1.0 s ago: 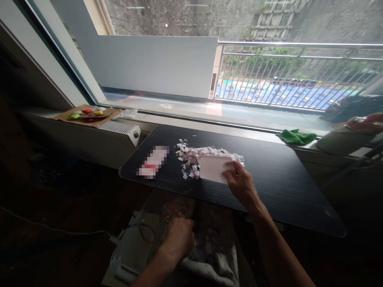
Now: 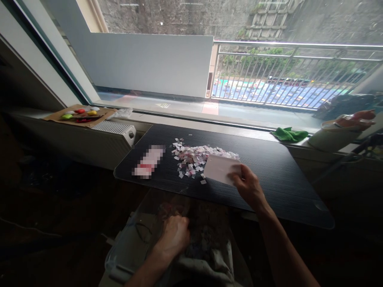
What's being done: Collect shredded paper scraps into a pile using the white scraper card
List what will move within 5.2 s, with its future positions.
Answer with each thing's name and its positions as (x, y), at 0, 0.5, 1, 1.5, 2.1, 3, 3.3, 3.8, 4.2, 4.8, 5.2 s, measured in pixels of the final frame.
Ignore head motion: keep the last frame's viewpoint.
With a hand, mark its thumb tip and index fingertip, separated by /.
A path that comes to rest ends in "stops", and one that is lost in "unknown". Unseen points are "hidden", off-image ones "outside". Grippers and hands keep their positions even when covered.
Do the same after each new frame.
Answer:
white scraper card: (222, 170) (223, 177) (222, 187) (223, 188) (222, 180) (211, 169) (208, 172) (211, 178) (206, 171) (222, 178) (230, 176)
clear plastic container: (171, 243) (163, 240) (164, 239) (164, 240) (166, 241) (169, 243) (169, 243) (170, 243) (169, 242) (167, 242) (165, 240)
left hand: (182, 230)/(184, 231) (175, 222)/(179, 226) (176, 223)/(180, 226) (177, 223)/(181, 226) (178, 224)/(180, 225) (180, 227)/(182, 228) (180, 228)/(183, 228) (180, 228)/(183, 229) (181, 228)/(184, 230) (179, 227)/(182, 229) (177, 223)/(180, 226)
right hand: (234, 174)/(233, 169) (234, 180)/(233, 175) (233, 188)/(230, 183) (236, 190)/(233, 184) (233, 184)/(232, 179) (219, 174)/(217, 168) (218, 174)/(215, 168) (223, 179)/(221, 174) (217, 177)/(214, 171) (235, 180)/(233, 175) (241, 181)/(240, 175)

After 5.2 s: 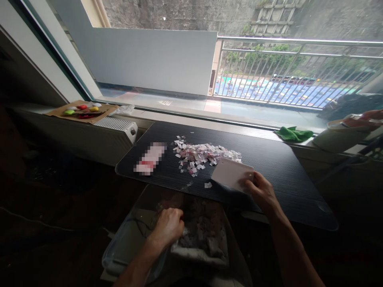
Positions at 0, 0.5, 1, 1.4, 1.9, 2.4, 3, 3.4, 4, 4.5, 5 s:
white scraper card: (232, 175) (224, 186) (219, 184) (223, 180) (208, 179) (206, 186) (210, 182) (209, 179) (205, 181) (207, 183) (218, 171)
clear plastic container: (166, 237) (163, 236) (163, 236) (166, 237) (187, 238) (186, 238) (184, 235) (184, 236) (183, 239) (184, 229) (185, 228)
left hand: (177, 221)/(180, 223) (174, 219)/(177, 222) (175, 220)/(177, 222) (178, 222)/(180, 222) (197, 229)/(198, 229) (196, 229)/(197, 229) (194, 228)/(197, 229) (194, 229)/(196, 230) (194, 231)/(196, 230) (194, 228)/(195, 229) (192, 225)/(194, 227)
right hand: (243, 180)/(241, 174) (236, 188)/(233, 183) (231, 187)/(229, 181) (234, 184)/(232, 179) (219, 185)/(219, 181) (220, 189)/(219, 186) (222, 186)/(221, 183) (221, 185)/(220, 182) (217, 185)/(216, 180) (222, 183)/(219, 177) (229, 177)/(229, 172)

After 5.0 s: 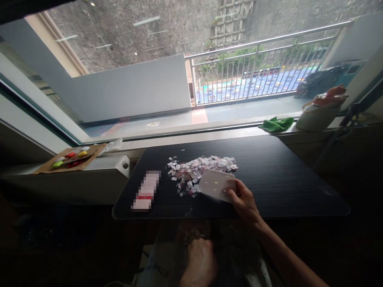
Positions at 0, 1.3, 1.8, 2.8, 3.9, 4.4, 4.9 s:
white scraper card: (217, 185) (225, 182) (223, 188) (224, 181) (228, 189) (225, 191) (231, 198)
clear plastic container: (200, 259) (199, 267) (198, 269) (198, 269) (190, 273) stops
left hand: (207, 254)/(210, 255) (207, 255)/(210, 254) (208, 254)/(210, 254) (207, 256)/(209, 254) (198, 258)/(203, 259) (197, 256)/(200, 257) (197, 256)/(200, 257)
right hand: (228, 188)/(227, 183) (235, 187)/(233, 179) (238, 191)/(235, 181) (235, 184)/(232, 174) (241, 187)/(236, 181) (238, 193)/(237, 192) (244, 199)/(242, 197)

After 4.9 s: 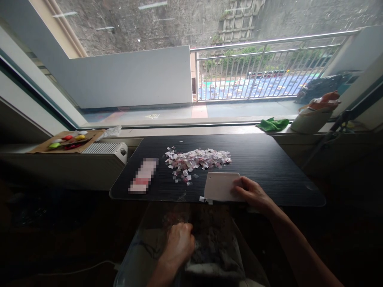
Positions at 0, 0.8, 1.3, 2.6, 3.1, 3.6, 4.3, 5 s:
white scraper card: (223, 187) (222, 187) (224, 188) (203, 173) (204, 176) (206, 179) (202, 185) (213, 175)
clear plastic container: (178, 248) (178, 248) (179, 248) (186, 247) stops
left hand: (187, 236)/(189, 237) (187, 235)/(190, 237) (187, 236)/(189, 237) (196, 236)/(198, 237) stops
right hand: (234, 188)/(233, 186) (234, 188)/(233, 187) (235, 188)/(234, 187) (213, 176)/(213, 175) (214, 178)/(213, 176) (216, 182)/(215, 180) (213, 187)/(213, 187) (222, 178)/(222, 175)

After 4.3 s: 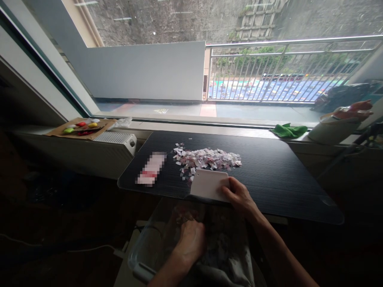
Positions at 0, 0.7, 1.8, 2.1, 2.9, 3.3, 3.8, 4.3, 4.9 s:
white scraper card: (209, 185) (222, 177) (216, 174) (215, 168) (218, 168) (223, 169) (224, 176) (231, 177) (231, 177)
clear plastic container: (189, 246) (190, 246) (190, 246) (190, 246) (191, 245) (190, 245) (189, 246) (189, 246) (182, 250)
right hand: (222, 189)/(221, 188) (232, 181)/(231, 178) (228, 179)/(227, 176) (225, 174)/(224, 170) (227, 173)/(226, 170) (230, 174)/(230, 171) (237, 179)/(236, 175) (242, 181)/(239, 176) (243, 182)/(240, 175)

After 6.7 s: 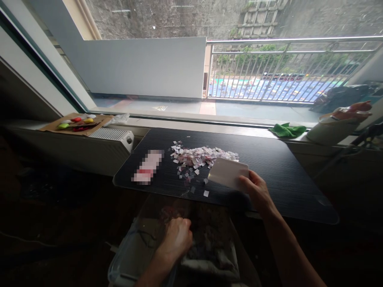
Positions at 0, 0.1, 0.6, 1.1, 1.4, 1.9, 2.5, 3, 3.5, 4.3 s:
white scraper card: (229, 174) (229, 173) (227, 176) (228, 179) (225, 185) (224, 183) (221, 183) (228, 177) (218, 177) (205, 192)
clear plastic container: (173, 245) (173, 245) (173, 245) (171, 245) (170, 245) (168, 246) (170, 246) (186, 244) stops
left hand: (184, 231)/(187, 233) (184, 231)/(186, 234) (184, 231)/(187, 234) (182, 231)/(185, 234) (181, 230)/(184, 234) (180, 231)/(183, 233) (181, 230)/(183, 232) (196, 235)/(197, 235) stops
right hand: (239, 175)/(237, 172) (240, 175)/(237, 171) (239, 177)/(236, 172) (238, 180)/(236, 175) (238, 184)/(234, 179) (236, 183)/(232, 179) (232, 183)/(230, 178) (236, 184)/(238, 183) (227, 184)/(228, 182) (218, 195)/(219, 194)

